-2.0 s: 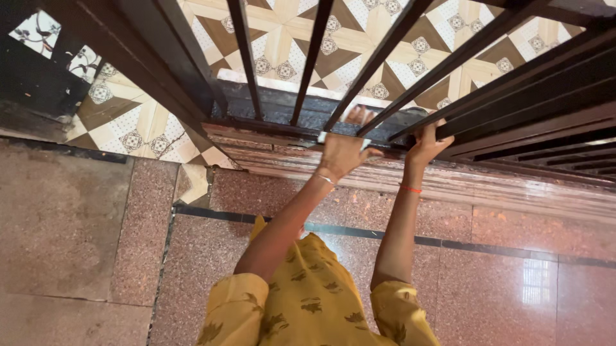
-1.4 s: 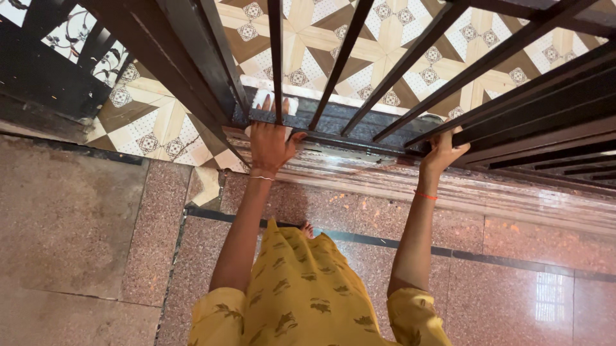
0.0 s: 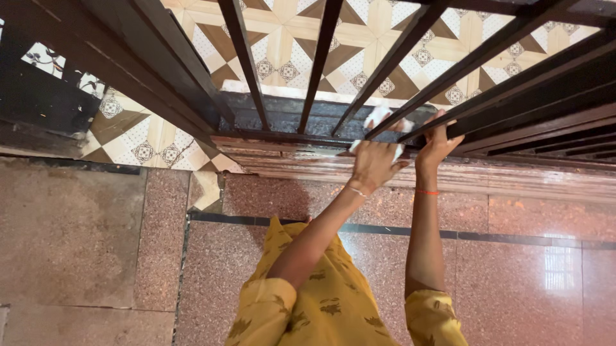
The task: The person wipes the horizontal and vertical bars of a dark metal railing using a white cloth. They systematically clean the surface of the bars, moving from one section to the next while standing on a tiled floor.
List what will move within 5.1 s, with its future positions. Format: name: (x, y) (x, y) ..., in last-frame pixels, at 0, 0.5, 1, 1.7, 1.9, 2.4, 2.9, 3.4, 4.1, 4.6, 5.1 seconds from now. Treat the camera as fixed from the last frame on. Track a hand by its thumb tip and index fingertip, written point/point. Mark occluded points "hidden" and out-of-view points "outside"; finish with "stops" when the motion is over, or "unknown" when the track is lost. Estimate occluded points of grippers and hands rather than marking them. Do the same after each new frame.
white cloth: (382, 130) (302, 120) (265, 110) (401, 122) (399, 123) (348, 126) (284, 114) (392, 123) (355, 124) (284, 118) (245, 119)
left hand: (402, 165)/(401, 120) (333, 153)/(315, 112) (307, 139)/(275, 101) (420, 165)/(410, 128) (417, 163)/(418, 128) (373, 154)/(364, 129) (320, 137)/(295, 106) (407, 172)/(407, 132) (386, 154)/(371, 120) (300, 137)/(296, 125) (253, 136)/(249, 115)
right hand: (440, 112)/(436, 129) (445, 114)/(445, 123) (442, 111)/(436, 125) (444, 114)/(439, 133) (445, 113)/(445, 127) (443, 112)/(445, 123) (440, 110)/(439, 122) (438, 111)/(435, 124) (447, 106)/(442, 121) (446, 110)/(447, 118) (441, 111)/(437, 126)

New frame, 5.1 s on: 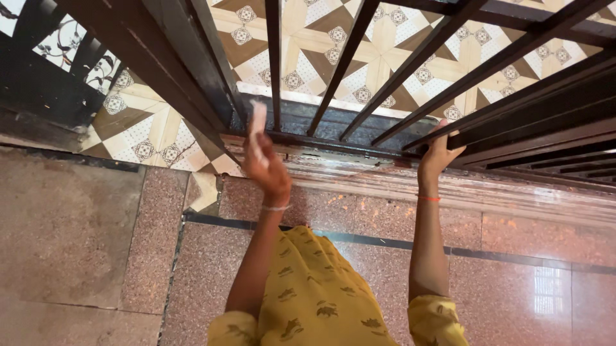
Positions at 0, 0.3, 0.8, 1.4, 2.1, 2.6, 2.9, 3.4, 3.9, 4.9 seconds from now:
white cloth: (257, 119) (283, 109) (287, 120) (285, 127) (288, 124) (289, 29) (279, 19) (281, 61) (283, 112) (276, 109)
left hand: (264, 136)/(260, 116) (293, 96)/(280, 83) (277, 117)/(287, 109) (312, 138)/(266, 110) (280, 118)/(276, 107) (282, 39)/(252, 10) (278, 18)/outside (274, 56)/(260, 26) (275, 110)/(272, 94) (274, 110)/(268, 103)
right hand: (444, 123)/(439, 137) (412, 154)/(450, 154) (341, 110)/(335, 126) (338, 110)/(334, 127) (341, 113)/(335, 127) (343, 114)/(336, 125) (342, 113)/(336, 126) (340, 112)/(336, 126) stops

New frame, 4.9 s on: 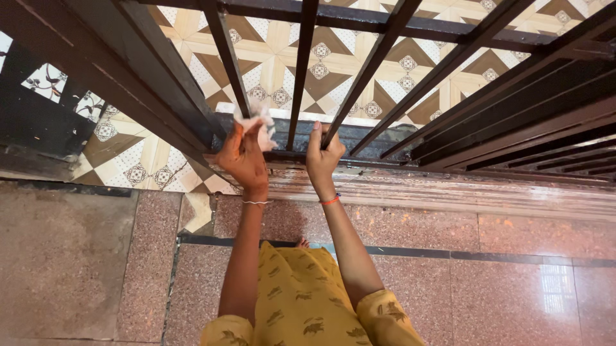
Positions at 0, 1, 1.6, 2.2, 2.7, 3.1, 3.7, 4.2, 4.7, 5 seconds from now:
white cloth: (257, 123) (243, 33) (251, 90) (265, 132) (257, 142) (296, 152) (289, 136) (302, 139) (303, 140) (306, 135)
left hand: (255, 124)/(249, 117) (237, 33)/(248, 23) (245, 86)/(256, 79) (259, 126)/(260, 120) (257, 142)/(253, 135) (295, 155)/(293, 143) (286, 132)/(283, 127) (294, 136)/(290, 123) (297, 136)/(295, 127) (297, 132)/(299, 126)

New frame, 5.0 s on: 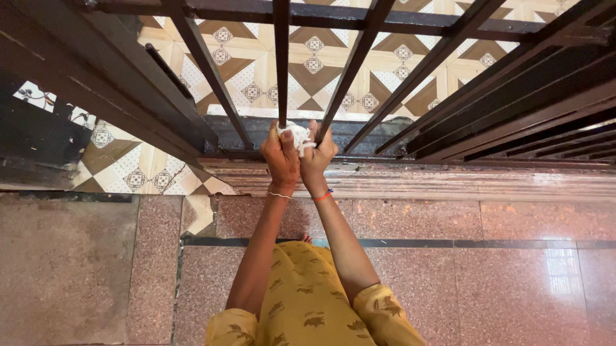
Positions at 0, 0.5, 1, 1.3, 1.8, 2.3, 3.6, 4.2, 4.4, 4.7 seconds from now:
white cloth: (297, 135) (306, 100) (312, 54) (314, 53) (306, 71) (304, 97) (299, 138) stops
left hand: (287, 132)/(290, 126) (291, 88)/(293, 87) (286, 39)/(314, 35) (295, 40)/(311, 36) (291, 59)/(292, 41) (291, 81)/(289, 76) (287, 132)/(288, 122) (288, 136)/(285, 124) (288, 134)/(286, 123) (292, 134)/(281, 124)
right hand: (312, 125)/(310, 131) (312, 129)/(317, 118) (313, 125)/(313, 122) (316, 125)/(315, 128) (311, 127)/(313, 128) (310, 130)/(314, 122) (311, 125)/(310, 131) stops

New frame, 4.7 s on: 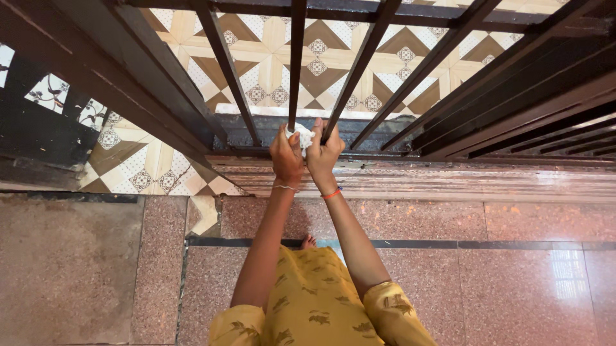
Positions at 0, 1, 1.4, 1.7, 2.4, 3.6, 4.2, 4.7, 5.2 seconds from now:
white cloth: (302, 136) (332, 90) (383, 54) (379, 58) (351, 106) (337, 133) (344, 162) (421, 156) (397, 106)
left hand: (297, 131)/(286, 121) (336, 100)/(321, 79) (376, 46)/(369, 27) (375, 49)/(365, 19) (354, 97)/(340, 80) (334, 132)/(327, 119) (343, 175)/(345, 168) (396, 181)/(392, 151) (305, 121)/(289, 110)
right hand: (319, 120)/(317, 128) (303, 131)/(304, 134) (310, 126)/(310, 133) (309, 124)/(317, 113) (307, 151)/(318, 131) (329, 194)/(330, 181) (350, 199)/(352, 187) (400, 167)/(423, 157) (366, 147)/(393, 104)

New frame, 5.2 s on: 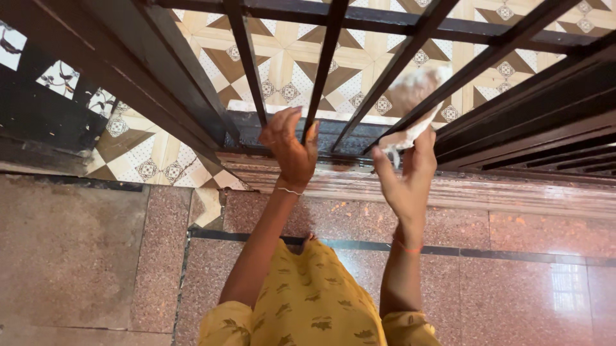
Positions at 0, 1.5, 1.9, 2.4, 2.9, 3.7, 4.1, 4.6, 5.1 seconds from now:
white cloth: (412, 111) (477, 56) (471, 59) (416, 98) (381, 132) (373, 150) (465, 160) (497, 91) (531, 78)
left hand: (318, 122)/(302, 110) (328, 128)/(325, 131) (326, 129)/(326, 132) (330, 123)/(332, 127) (329, 121)/(334, 123) stops
right hand: (378, 151)/(408, 108) (502, 53)/(470, 60) (488, 60)/(458, 76) (426, 97)/(411, 98) (390, 127)/(381, 128) (378, 155)/(377, 144) (463, 185)/(467, 169) (514, 105)/(489, 103) (571, 72)/(528, 98)

